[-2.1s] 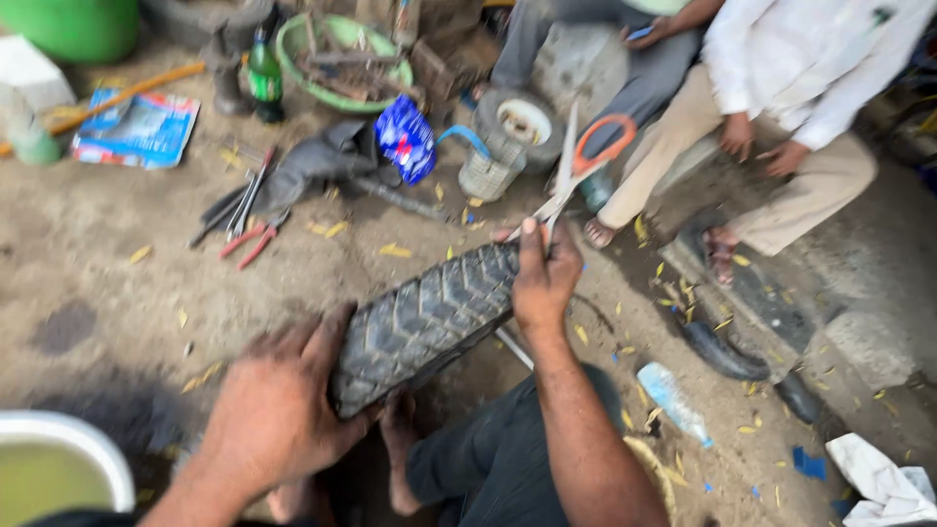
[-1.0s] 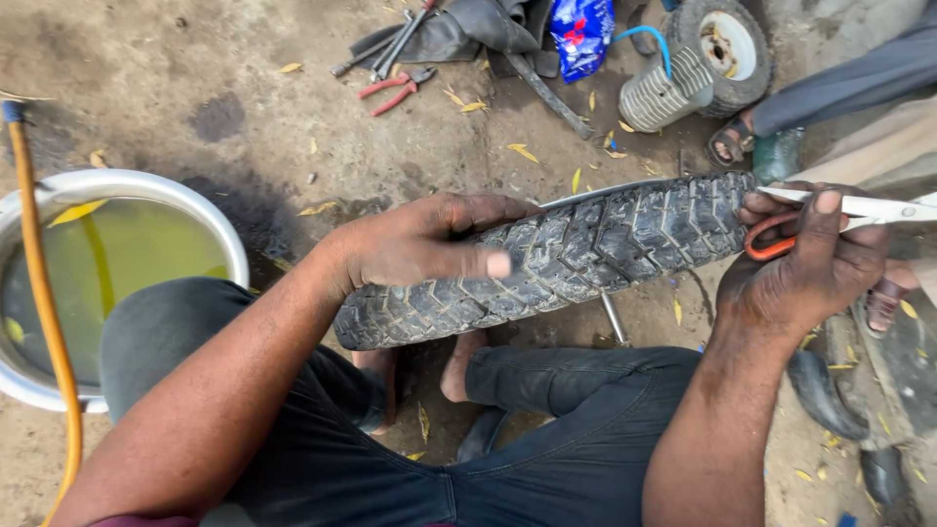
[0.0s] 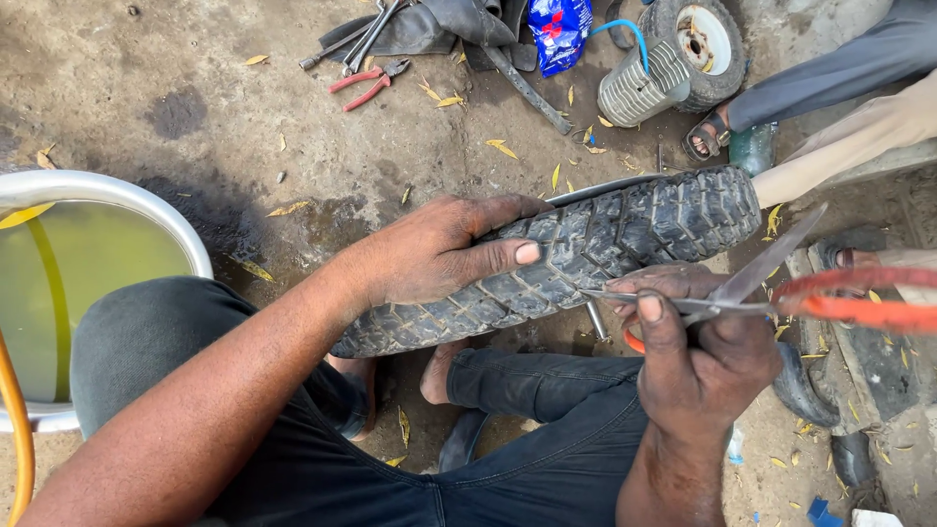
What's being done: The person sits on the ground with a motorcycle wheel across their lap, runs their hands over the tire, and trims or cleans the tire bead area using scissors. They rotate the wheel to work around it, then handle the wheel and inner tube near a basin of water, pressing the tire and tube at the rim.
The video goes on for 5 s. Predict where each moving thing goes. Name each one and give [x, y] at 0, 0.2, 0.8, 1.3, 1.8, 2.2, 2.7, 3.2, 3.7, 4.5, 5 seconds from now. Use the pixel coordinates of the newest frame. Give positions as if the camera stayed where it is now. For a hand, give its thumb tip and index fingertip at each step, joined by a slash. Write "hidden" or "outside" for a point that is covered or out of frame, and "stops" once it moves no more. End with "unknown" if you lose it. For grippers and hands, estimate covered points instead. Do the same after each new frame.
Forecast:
motorcycle wheel with black tire: [545, 263] [546, 261] [546, 256] [562, 256] [551, 259] [543, 257] [544, 260] [541, 263] [548, 250] [484, 256] [427, 242]
orange-handled scissors: [720, 306] [730, 283] [739, 294] [718, 292] [745, 288] [699, 267] [717, 288] [680, 259] [661, 281] [543, 252] [542, 290]
left hand: [535, 254]/[549, 212] [538, 247]/[548, 210] [536, 231]/[548, 206] [557, 225]/[569, 196] [545, 233]/[560, 208] [537, 229]/[553, 205] [533, 232]/[547, 209] [522, 239]/[542, 213] [500, 228]/[526, 208] [402, 274]/[401, 228] [332, 343]/[292, 281]
right hand: [654, 289]/[655, 293] [661, 282]/[665, 283] [678, 287]/[684, 286] [683, 278]/[686, 280] [681, 271]/[685, 273] [635, 290]/[634, 280] [659, 272]/[655, 283] [623, 267]/[625, 256] [615, 292]/[606, 280] [517, 264]/[506, 265] [508, 310]/[509, 282]

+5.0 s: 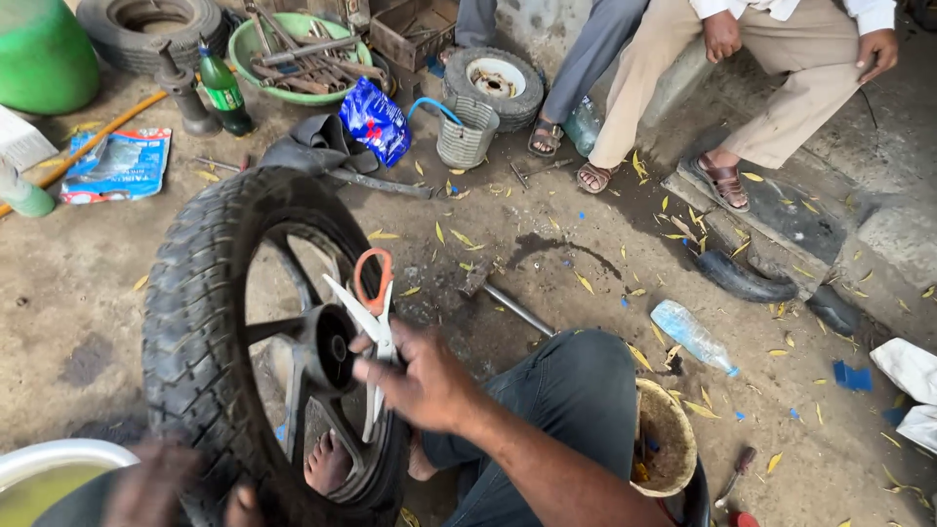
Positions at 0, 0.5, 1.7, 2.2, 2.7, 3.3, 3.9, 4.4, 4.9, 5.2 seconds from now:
motorcycle wheel with black tire: [286, 351] [272, 341] [283, 348] [285, 349] [280, 356] [241, 369] [243, 366] [247, 370] stops
orange-handled scissors: [381, 337] [223, 481] outside outside outside outside outside outside outside outside
left hand: [235, 473]/[179, 442] [217, 505]/[190, 482] outside/[198, 523] [213, 513]/[207, 502] outside/[164, 489] outside [110, 525]/[100, 523] outside outside outside
right hand: [356, 367]/[356, 345] outside [319, 356]/[306, 368] [318, 363]/[313, 370] [250, 368]/[237, 383] [136, 444]/[141, 449] [189, 443]/[167, 450] [179, 446]/[151, 451] [182, 453]/[156, 456] [183, 460]/[162, 464]

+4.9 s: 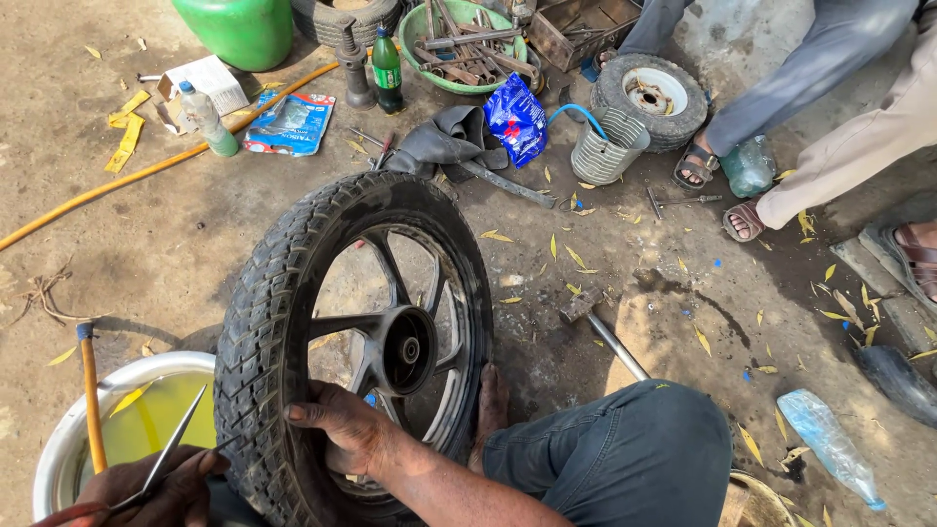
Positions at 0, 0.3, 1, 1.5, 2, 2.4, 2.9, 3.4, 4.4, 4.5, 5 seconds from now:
orange-handled scissors: [146, 492] [142, 518] [131, 483] [138, 501] [233, 513] [153, 415] [133, 414] [146, 436] [133, 460] [159, 463] [320, 469]
left hand: [202, 469]/[206, 472] [195, 497]/[211, 468] [196, 444]/[221, 470] [211, 473]/[221, 463] [236, 484]/[219, 461] [221, 414]/[209, 437] [198, 411]/[192, 444] [225, 424]/[215, 452] [212, 427]/[220, 455] [238, 423]/[237, 451] [284, 460]/[272, 458]
right hand: [296, 410]/[274, 402] [294, 413]/[276, 408] [303, 409]/[287, 402] [311, 410]/[292, 404] [299, 398]/[275, 394] [306, 400]/[278, 394] [306, 404]/[277, 397] [308, 402]/[282, 396] [317, 395]/[293, 391] [319, 393]/[296, 391] [319, 388]/[305, 384]

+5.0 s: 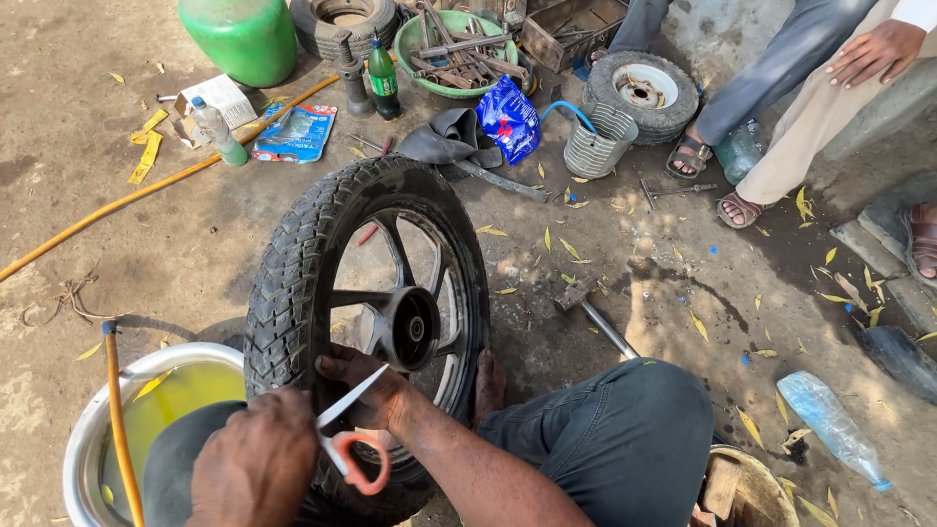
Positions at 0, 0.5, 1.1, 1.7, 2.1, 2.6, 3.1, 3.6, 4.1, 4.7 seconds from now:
motorcycle wheel with black tire: [369, 329] [383, 331] [445, 319] [460, 265] [485, 272] [458, 266] [464, 279] [499, 293] [499, 315] [462, 284]
orange-handled scissors: [322, 432] [227, 380] [330, 370] [427, 293] [536, 285] outside hidden hidden hidden hidden
left hand: [289, 422]/[278, 421] [288, 363]/[277, 406] [377, 347]/[401, 330] [463, 287]/[467, 253] [483, 328]/[488, 226] [441, 271]/[417, 188] [416, 222]/[428, 226] [459, 283]/[458, 290] [459, 306]/[464, 323] [414, 260]/[411, 251]
right hand: [321, 361]/[308, 359] [364, 315]/[329, 327] [490, 280]/[446, 267] [447, 304]/[477, 253] [552, 255]/[562, 220] [805, 483]/[821, 473] [716, 277]/[703, 272] [576, 300]/[547, 281] [542, 334]/[522, 300] [443, 345]/[439, 308]

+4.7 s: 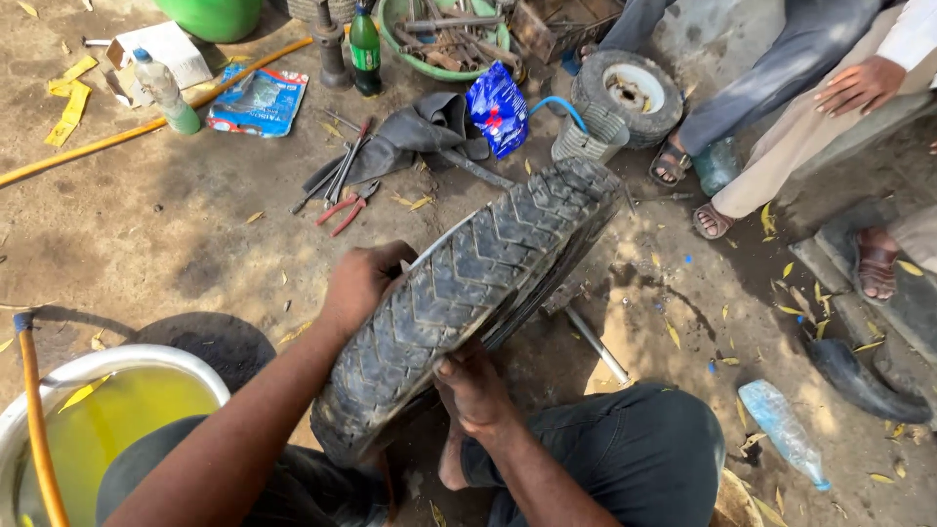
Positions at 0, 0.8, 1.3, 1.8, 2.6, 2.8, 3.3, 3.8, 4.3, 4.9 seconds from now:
motorcycle wheel with black tire: [466, 300] [469, 282] [485, 320] [467, 310] [508, 315] [498, 340] [490, 292] [504, 307] [513, 307] [518, 290]
left hand: [417, 273]/[411, 262] [429, 250]/[410, 241] [435, 318]/[436, 336] [423, 298]/[420, 296] [429, 339]/[429, 346] [450, 343]/[450, 351] [443, 284]/[421, 283] [440, 324]/[442, 324] [469, 313]/[472, 313] [473, 285]/[450, 289]
right hand: [445, 367]/[436, 322] [459, 353]/[408, 322] [480, 374]/[432, 340] [547, 309]/[490, 267] [553, 353]/[505, 308] [594, 326]/[553, 285] [549, 313]/[500, 274] [561, 338]/[497, 303] [626, 306]/[567, 255] [579, 320]/[523, 288]

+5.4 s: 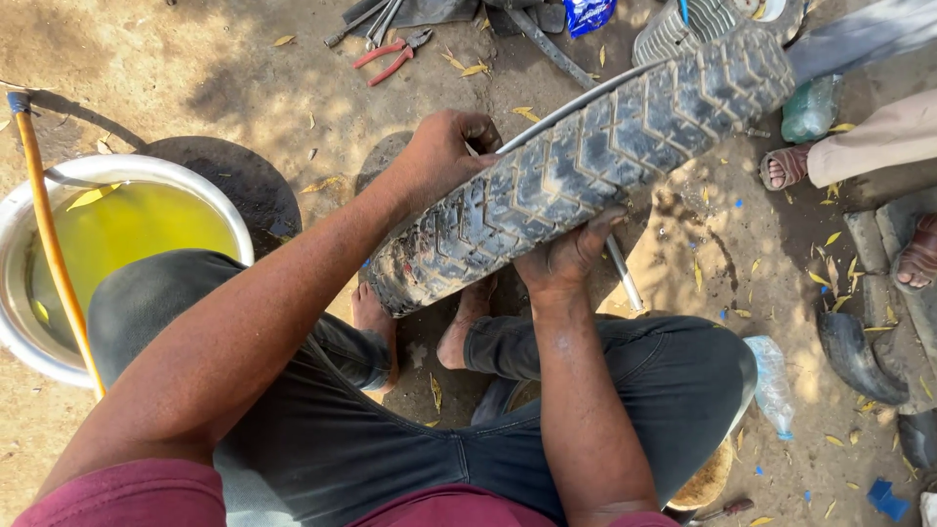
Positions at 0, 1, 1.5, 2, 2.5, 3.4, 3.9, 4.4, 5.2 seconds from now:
motorcycle wheel with black tire: [578, 168] [497, 203] [485, 188] [474, 175] [465, 164] [500, 157] [506, 153] [503, 153] [510, 158]
orange-handled scissors: hidden [705, 448] [705, 448] [696, 449] [789, 329] [528, 182] [524, 135] [496, 123] [509, 164]
right hand: [618, 220]/[563, 161] [485, 207]/[508, 205] [674, 427]/[685, 430] [663, 467]/[666, 459] [756, 348]/[755, 346] [547, 205]/[546, 188] [549, 166]/[551, 167] [518, 172]/[531, 166] [564, 211]/[579, 202]

